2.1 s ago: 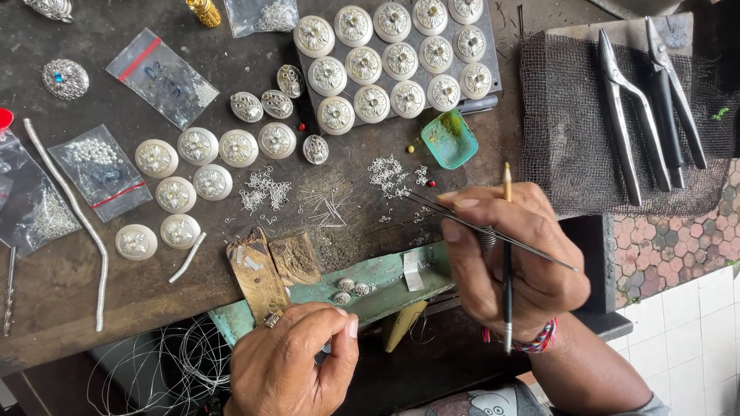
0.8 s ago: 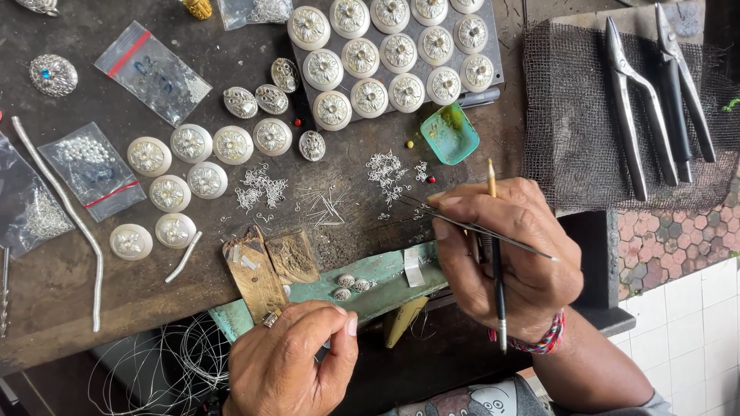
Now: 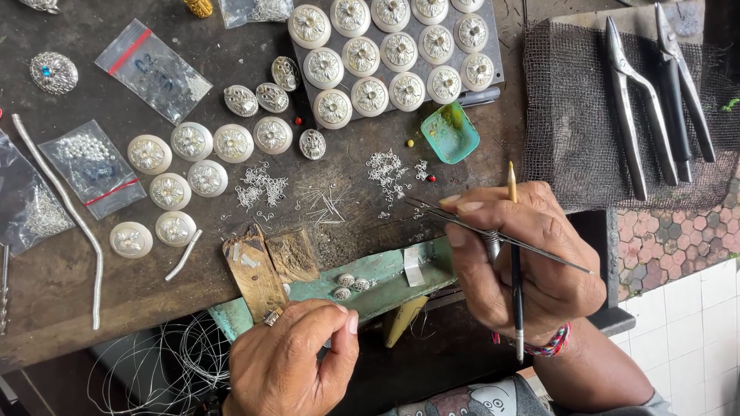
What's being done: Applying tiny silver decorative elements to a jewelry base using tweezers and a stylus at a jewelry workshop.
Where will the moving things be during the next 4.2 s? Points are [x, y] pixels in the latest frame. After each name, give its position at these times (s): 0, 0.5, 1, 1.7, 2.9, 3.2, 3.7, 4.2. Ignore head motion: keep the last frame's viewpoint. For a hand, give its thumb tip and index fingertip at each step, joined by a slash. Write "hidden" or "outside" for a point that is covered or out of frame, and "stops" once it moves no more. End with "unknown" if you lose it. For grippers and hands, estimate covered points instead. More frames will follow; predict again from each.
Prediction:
metal tweezers: [497, 236] [497, 226] [488, 224] [471, 277] [91, 323] [75, 320] [85, 314] [73, 325]
black stylus with wooden tip: [516, 259] [508, 250] [499, 248] [489, 312] [152, 349] [132, 344] [142, 337] [137, 352]
left hand: [349, 314]/[343, 313] [350, 313]/[344, 313] [350, 313]/[344, 311] [313, 343]/[311, 361] [289, 376]/[288, 389] [291, 366]/[291, 377] [290, 370]/[290, 382] [298, 371]/[288, 389]
right hand: [463, 219]/[472, 211] [456, 214]/[467, 208] [449, 214]/[457, 209] [434, 261]/[446, 255] [87, 326]/[53, 336] [66, 320]/[36, 333] [76, 315]/[47, 328] [64, 329]/[36, 340]

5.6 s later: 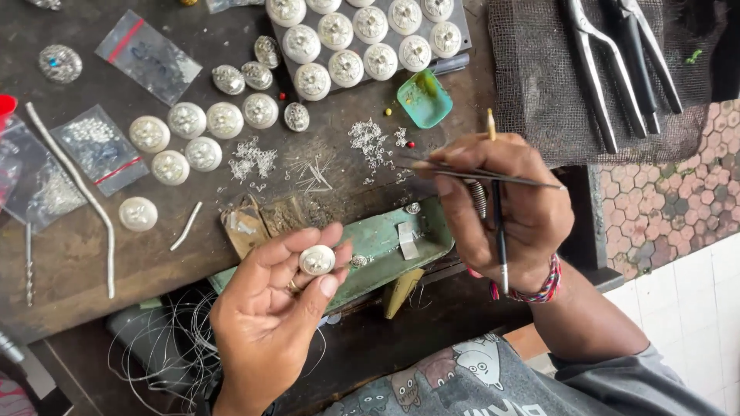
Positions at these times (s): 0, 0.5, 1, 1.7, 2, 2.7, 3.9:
metal tweezers: [483, 177] [458, 178] [457, 180] [415, 303] [415, 294] [399, 293] [398, 289]
black stylus with wooden tip: [497, 202] [472, 198] [470, 200] [412, 303] [416, 299] [400, 299] [399, 298]
round ornate silver jewelry base: [317, 260] [319, 265] [320, 264] [329, 250] stops
left hand: [331, 282]/[316, 239] [337, 274]/[316, 237] [336, 274]/[315, 235] [313, 280]/[293, 240] stops
right hand: [445, 175]/[461, 160] [425, 171]/[434, 164] [422, 172]/[431, 165] [385, 300]/[388, 298] [385, 297]/[388, 299] [365, 295]/[372, 294] [363, 290]/[371, 289]

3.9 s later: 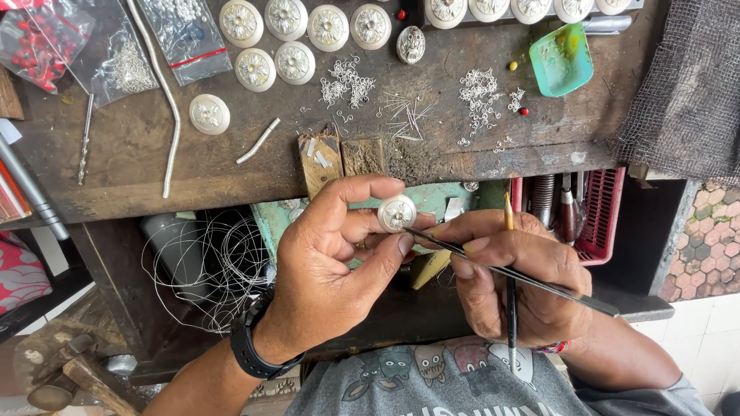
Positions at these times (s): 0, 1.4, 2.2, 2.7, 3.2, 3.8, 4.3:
metal tweezers: [511, 273] [521, 291] [451, 300] [438, 192] [430, 194] [440, 299] [431, 310]
black stylus with wooden tip: [510, 283] [521, 295] [477, 296] [444, 224] [437, 227] [517, 339] [490, 359]
round ornate silver jewelry base: [397, 214] [393, 213] [298, 190] [290, 199] [298, 198] [336, 217] [371, 228]
left hand: [409, 238]/[400, 191] [408, 239]/[392, 194] [325, 213]/[285, 166] [315, 225]/[278, 175] [323, 224]/[287, 175] [357, 246]/[337, 196] [387, 256]/[378, 208]
right hand: [469, 264]/[473, 264] [480, 274]/[487, 265] [432, 294]/[430, 290] [424, 194]/[423, 174] [424, 196]/[414, 182] [470, 324]/[467, 321] [454, 328]/[451, 338]

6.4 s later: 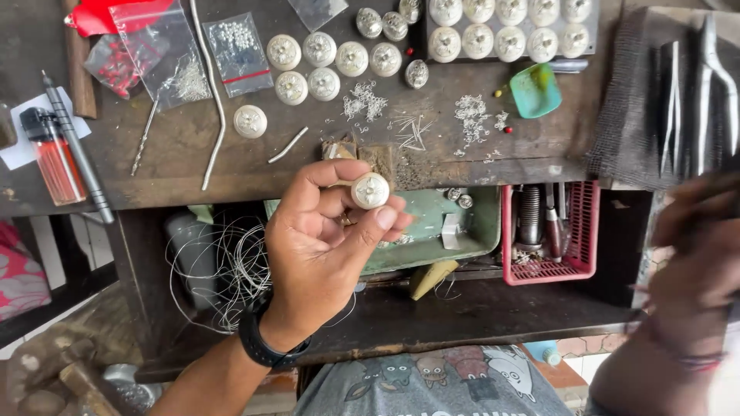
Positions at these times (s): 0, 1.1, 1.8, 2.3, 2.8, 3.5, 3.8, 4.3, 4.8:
black stylus with wooden tip: hidden [492, 279] [503, 289] outside outside [643, 124] [632, 118] [632, 117] [659, 132]
round ornate silver jewelry base: [370, 191] [368, 193] [371, 194] [404, 203] [403, 207] [392, 203] [390, 203] [391, 202] [400, 197]
pliers with one black handle: hidden [460, 246] [464, 249] outside outside stops
left hand: [390, 212]/[369, 177] [388, 216]/[362, 176] [390, 215]/[366, 178] [421, 224]/[400, 190] [419, 229]/[400, 192] [410, 222]/[390, 186] [407, 222]/[388, 186] [409, 223]/[390, 184] [417, 214]/[400, 178]
right hand: [677, 223]/[649, 228] [453, 261]/[468, 251] [467, 265]/[477, 263] outside outside [621, 94]/[623, 93] [614, 88]/[615, 89] [618, 87]/[614, 88] [636, 107]/[637, 104]

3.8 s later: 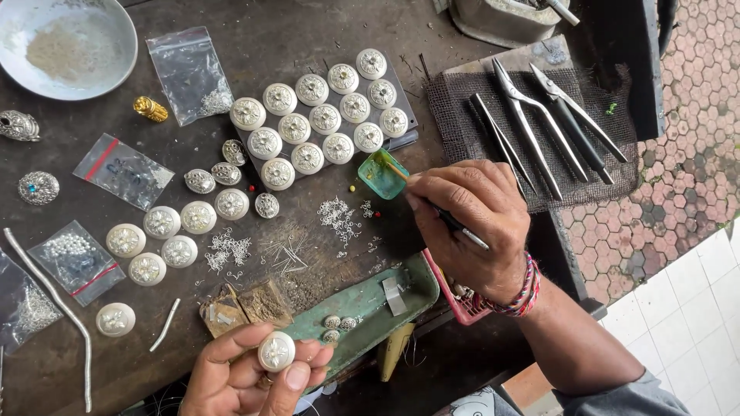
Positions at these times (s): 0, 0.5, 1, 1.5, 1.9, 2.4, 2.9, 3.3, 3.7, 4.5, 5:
metal tweezers: [502, 143] [502, 143] [502, 143] [502, 143] [502, 143] [502, 143] [502, 143] [502, 143] [502, 143] [502, 143] [493, 122]
black stylus with wooden tip: [437, 209] [438, 207] [455, 226] [368, 405] [337, 404] [331, 403] [336, 408] [332, 405] [337, 405] [487, 263] [534, 203]
round ornate silver jewelry base: [276, 351] [277, 350] [277, 349] [249, 359] [251, 358] [254, 359] [254, 358] [255, 359] [256, 359] [269, 352] [262, 366]
left hand: [300, 363]/[269, 333] [302, 363]/[271, 329] [299, 360]/[273, 327] [270, 377]/[245, 338] [271, 375]/[243, 342] [273, 375]/[246, 342] [273, 374]/[246, 342] [275, 376]/[249, 343] [277, 375]/[250, 342] [290, 364]/[264, 334] [288, 380]/[258, 347]
right hand: [411, 188]/[412, 190] [415, 186]/[411, 189] [429, 208]/[425, 209] [354, 404]/[336, 385] [319, 403]/[307, 389] [311, 402]/[303, 387] [316, 409]/[306, 397] [316, 406]/[303, 393] [319, 410]/[308, 397] [464, 236]/[445, 228] [517, 181]/[510, 158]

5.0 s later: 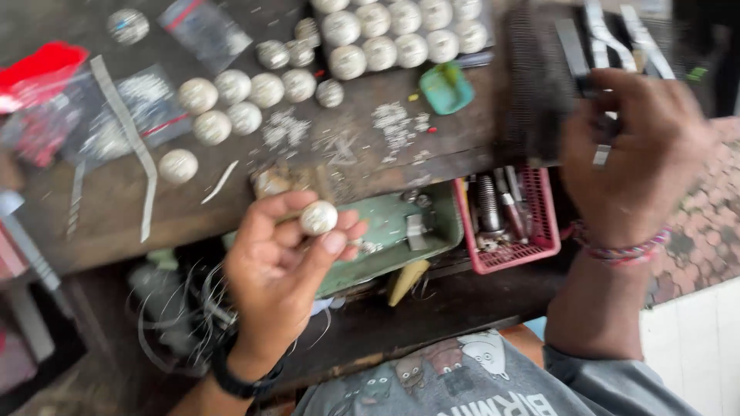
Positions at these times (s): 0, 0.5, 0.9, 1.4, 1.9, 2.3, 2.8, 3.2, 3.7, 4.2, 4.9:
metal tweezers: [575, 58] [458, 208] [439, 215] [436, 213] [433, 211] [443, 212] [445, 211] [442, 208] [464, 237] [453, 262] [451, 259]
black stylus with wooden tip: [606, 129] [448, 220] [430, 221] [428, 221] [428, 219] [435, 219] [441, 217] [439, 216] [446, 231] [434, 245] [432, 243]
round ornate silver jewelry base: [318, 218] [315, 228] [319, 230] [318, 231] [320, 231] [327, 233] [351, 234] [355, 235] [349, 235] stops
left hand: [340, 234]/[316, 203] [335, 245]/[311, 214] [340, 247]/[312, 212] [339, 247]/[311, 214] [342, 247]/[311, 215] [348, 252]/[320, 216] [362, 255]/[349, 213] [363, 256]/[353, 211] [362, 256]/[345, 216] stops
right hand: [594, 106]/[596, 78] [422, 226]/[431, 209] [404, 227]/[410, 213] [400, 226]/[406, 213] [398, 224]/[404, 212] [406, 224]/[412, 214] [405, 221]/[416, 211] [402, 219]/[412, 209] [415, 239]/[424, 225] [404, 256]/[412, 244] [404, 251]/[427, 250]

